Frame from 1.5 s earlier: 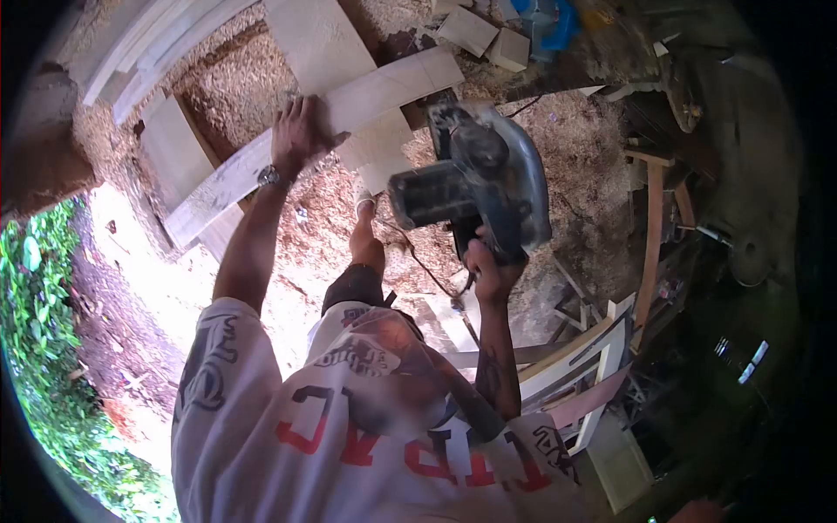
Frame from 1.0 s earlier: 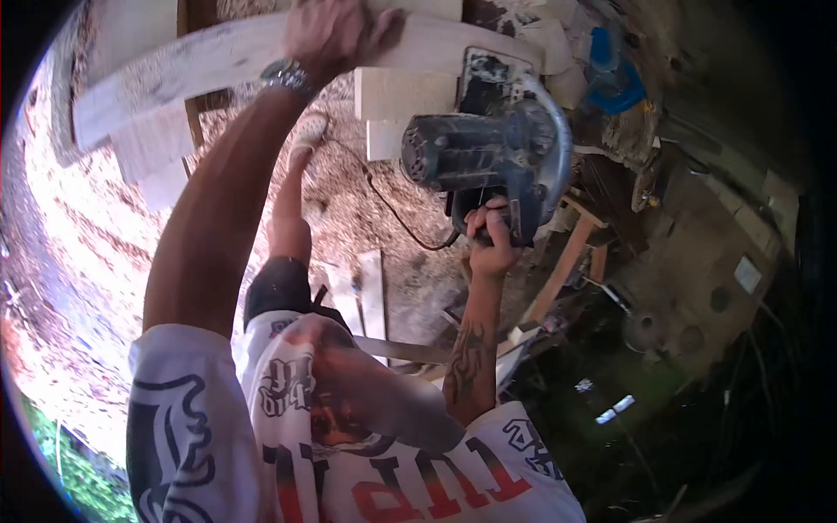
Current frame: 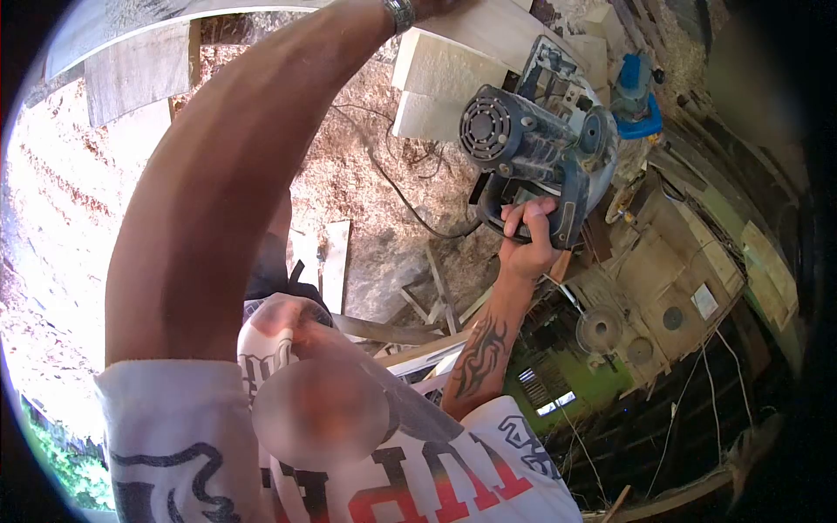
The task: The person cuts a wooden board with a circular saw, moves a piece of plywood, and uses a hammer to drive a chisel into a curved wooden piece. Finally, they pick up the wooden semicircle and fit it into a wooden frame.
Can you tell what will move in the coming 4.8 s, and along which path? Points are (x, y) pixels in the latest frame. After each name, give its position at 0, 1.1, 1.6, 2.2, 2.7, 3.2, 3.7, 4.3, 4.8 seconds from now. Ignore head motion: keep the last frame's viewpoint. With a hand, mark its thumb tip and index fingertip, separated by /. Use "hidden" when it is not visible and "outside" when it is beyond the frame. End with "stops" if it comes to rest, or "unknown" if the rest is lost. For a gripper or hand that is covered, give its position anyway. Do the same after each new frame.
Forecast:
circular saw: hidden (552, 124) (555, 118) (556, 109) (560, 106) (563, 96) (576, 92) (625, 73) (611, 100)
long pale wooden board: hidden (280, 0) outside (283, 0) (283, 4) (290, 5) outside outside outside

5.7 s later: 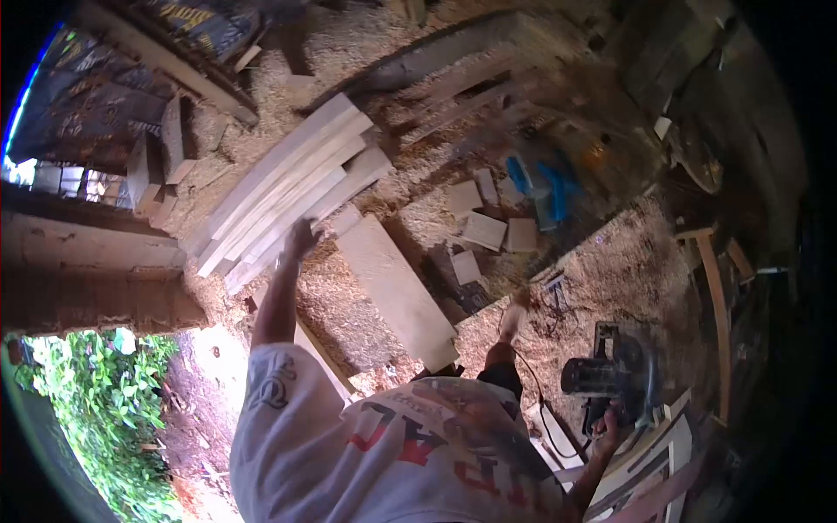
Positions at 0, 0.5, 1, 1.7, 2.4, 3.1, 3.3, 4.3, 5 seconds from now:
circular saw: (615, 377) (683, 253) (661, 144) hidden hidden hidden hidden hidden hidden
left hand: (321, 230)/(315, 218) (381, 380)/(380, 377) (442, 460)/(437, 459) (479, 425)/(477, 431) (398, 339)/(397, 330) (413, 326)/(410, 291) (413, 335)/(409, 304) unknown
right hand: (609, 412)/(613, 405) (681, 266)/(686, 254) (635, 147)/(632, 134) (610, 168)/(612, 154) (581, 366)/(584, 369) outside outside unknown

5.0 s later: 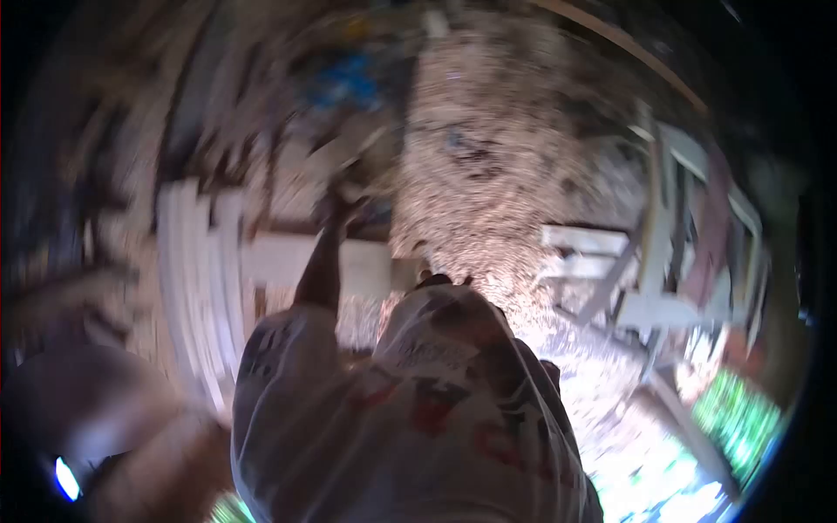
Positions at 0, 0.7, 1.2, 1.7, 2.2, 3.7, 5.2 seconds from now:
small wooden block: hidden hidden (560, 335) (593, 361) (666, 391) (703, 350) hidden
left hand: (364, 194)/(337, 176) (444, 212)/(436, 203) (570, 350)/(567, 323) (600, 374)/(597, 365) (670, 395)/(668, 384) (711, 351)/(709, 348) (746, 341)/(744, 341)
right hand: (538, 359)/(537, 357) (482, 397)/(478, 395) (546, 426)/(543, 421) (518, 454)/(515, 448) (589, 456)/(585, 453) (709, 392)/(707, 391) (729, 376)/(728, 376)

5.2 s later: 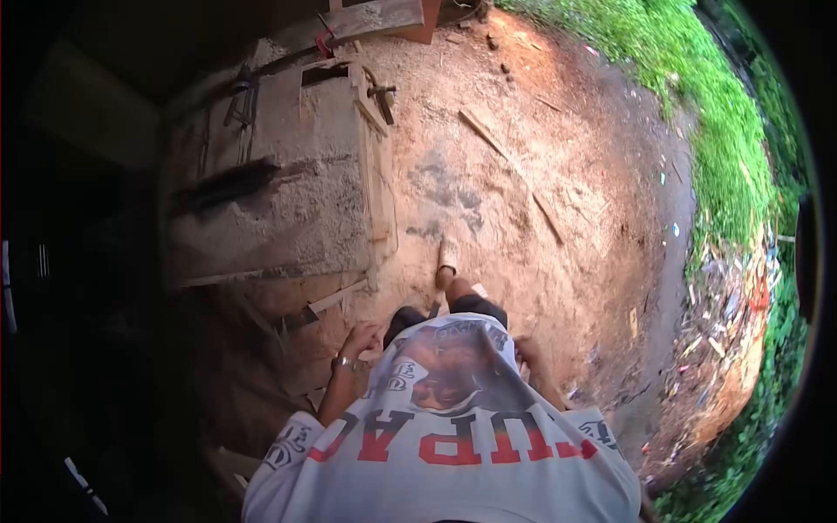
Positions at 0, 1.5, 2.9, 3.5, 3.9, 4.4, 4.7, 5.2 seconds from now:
claw hammer: hidden (426, 54) (385, 478) outside outside outside outside outside
left hand: (376, 325)/(380, 328) (427, 38)/(437, 42) (488, 452)/(490, 447) outside outside outside outside outside
right hand: (516, 333)/(513, 337) (495, 14)/(495, 19) outside/(372, 521) outside outside outside outside outside

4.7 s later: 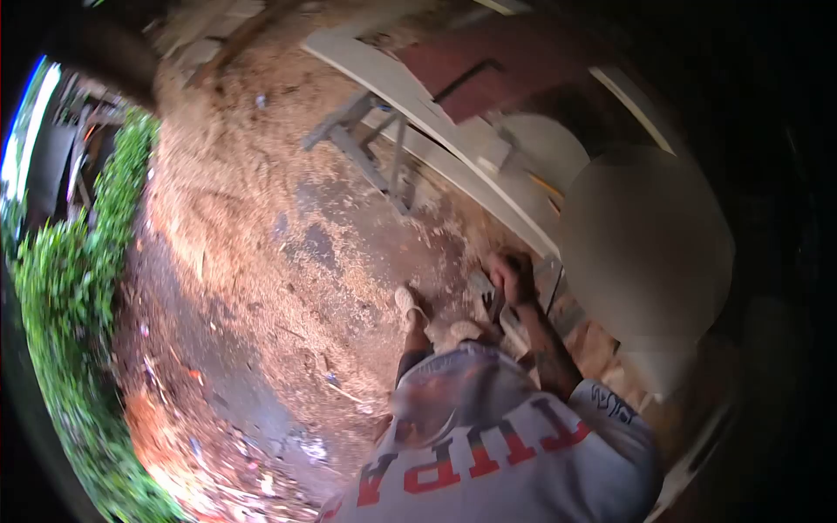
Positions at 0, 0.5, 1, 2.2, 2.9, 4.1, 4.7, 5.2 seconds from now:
claw hammer: (497, 298) (535, 296) (556, 246) (535, 146) stops
reddish plywood sheet: (490, 63) (490, 63) (490, 63) (502, 49) (484, 38) (217, 108) (176, 99) (186, 45)
metal try square: (467, 78) (467, 78) (467, 78) (442, 24) (408, 35) (190, 160) (163, 150) (166, 88)
left hand: (390, 409)/(393, 413) (299, 234)/(303, 235) (420, 135)/(417, 131) (428, 29)/(428, 30) (394, 47)/(390, 53) (184, 177)/(189, 190) (157, 165)/(163, 174) (160, 103)/(159, 106)
right hand: (495, 255)/(502, 272) (582, 235)/(571, 251) (574, 192)/(577, 197) (495, 96)/(499, 110) (501, 111)/(500, 122) (270, 135)/(280, 144) (208, 106)/(217, 115) (218, 50)/(221, 59)

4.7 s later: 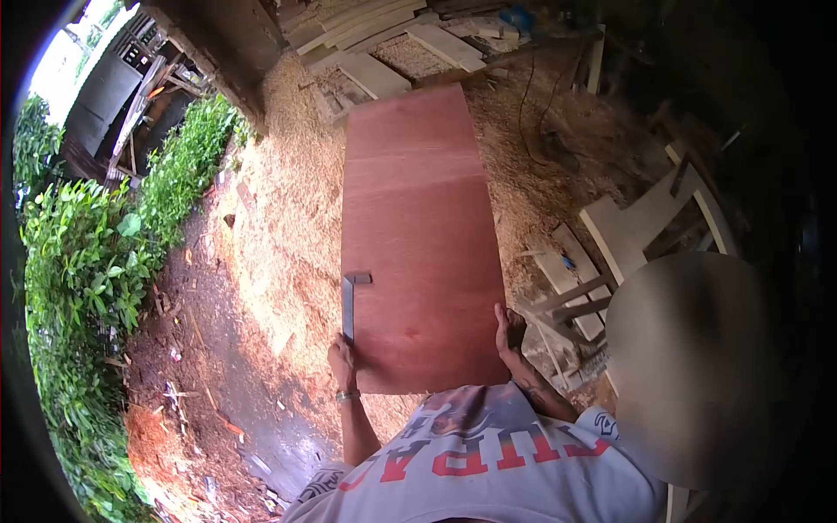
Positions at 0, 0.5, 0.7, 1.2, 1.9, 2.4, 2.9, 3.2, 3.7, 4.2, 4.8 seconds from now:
claw hammer: (697, 410) (697, 410) (697, 410) (697, 410) (697, 410) (697, 410) (697, 410) (697, 410) (697, 410) (697, 413) (684, 380)
reddish plywood sheet: (418, 235) (410, 85) (411, 64) (405, 54) (444, 58) stops
metal try square: (349, 301) (346, 148) (346, 106) hidden hidden hidden (644, 411) (656, 423) hidden hidden hidden
yellow pencil: (687, 437) (687, 437) (687, 437) (687, 437) (687, 437) (687, 437) (687, 437) (687, 437) (688, 440) (701, 412) (686, 379)
short yellow pencil: (684, 452) (684, 452) (684, 452) (684, 452) (684, 452) (684, 452) (684, 452) (684, 452) (684, 452) (679, 461) (674, 471)
small dark tape measure: (686, 476) (686, 476) (686, 476) (686, 476) (686, 476) (686, 476) (686, 476) (686, 476) (686, 476) (693, 476) (661, 477)
left hand: (341, 333)/(350, 349) (336, 180)/(335, 187) (327, 131)/(327, 136) (338, 55)/(338, 54) (524, 180)/(520, 182) (552, 290)/(548, 289) (621, 436)/(617, 434) (633, 463)/(631, 463) (693, 446)/(698, 442) (709, 426)/(713, 416) (691, 404)/(692, 394)
right hand: (498, 303)/(504, 322) (472, 140)/(473, 162) (441, 115)/(443, 127) (464, 131)/(463, 139) (479, 288)/(472, 286) (465, 398)/(464, 394) (472, 455)/(468, 453) (523, 505)/(514, 505) (684, 467)/(690, 463) (697, 475)/(700, 476) (666, 472)/(667, 473)

